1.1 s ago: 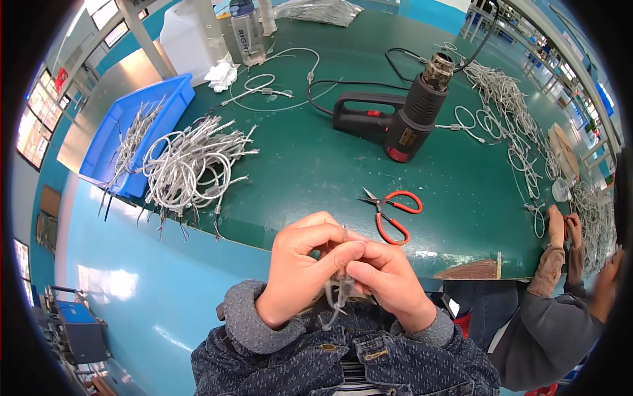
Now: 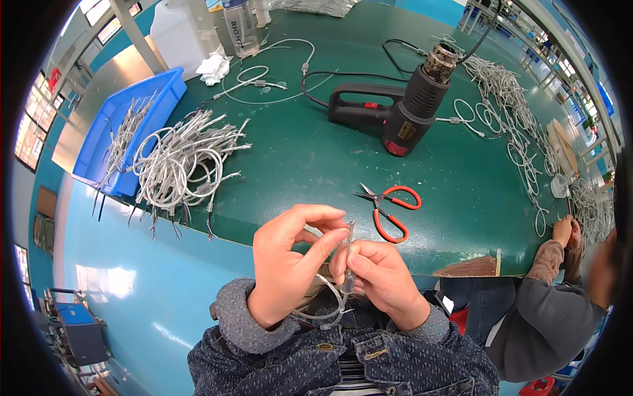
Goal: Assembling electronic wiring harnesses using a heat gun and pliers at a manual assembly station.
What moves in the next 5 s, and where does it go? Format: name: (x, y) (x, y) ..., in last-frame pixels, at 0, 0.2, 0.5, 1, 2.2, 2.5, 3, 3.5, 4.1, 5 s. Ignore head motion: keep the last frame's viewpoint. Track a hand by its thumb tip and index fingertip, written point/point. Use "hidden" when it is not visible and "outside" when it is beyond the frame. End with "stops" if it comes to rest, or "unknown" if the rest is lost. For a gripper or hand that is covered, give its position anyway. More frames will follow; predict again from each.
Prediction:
grey looped cable with connector: (345, 289) (346, 289) (353, 288) (376, 301) (369, 309) (367, 305) (367, 308) (343, 303) (346, 286) (353, 281)
left hand: (340, 235)/(338, 218) (343, 238)/(341, 219) (342, 236)/(338, 221) (337, 252)/(333, 241) (335, 269)/(340, 263) (338, 254)/(337, 239) (330, 254)/(339, 257) (351, 268)/(347, 275) (349, 269)/(350, 267) (335, 261)/(341, 256)
right hand: (351, 253)/(336, 272) (350, 254)/(336, 272) (348, 254)/(333, 271) (355, 256)/(342, 262) (352, 257)/(343, 272) (351, 256)/(341, 270) (347, 262)/(341, 276) (342, 284)/(346, 287) (343, 289)/(348, 285) (348, 268)/(354, 270)

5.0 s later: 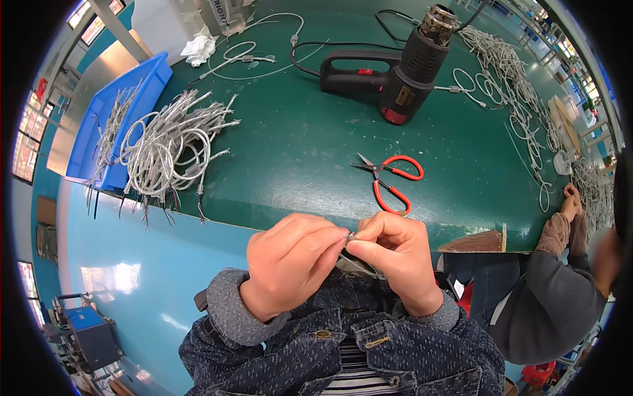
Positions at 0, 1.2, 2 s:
left hand: (334, 238)/(339, 233) (328, 249)/(327, 242) (334, 239)/(332, 241)

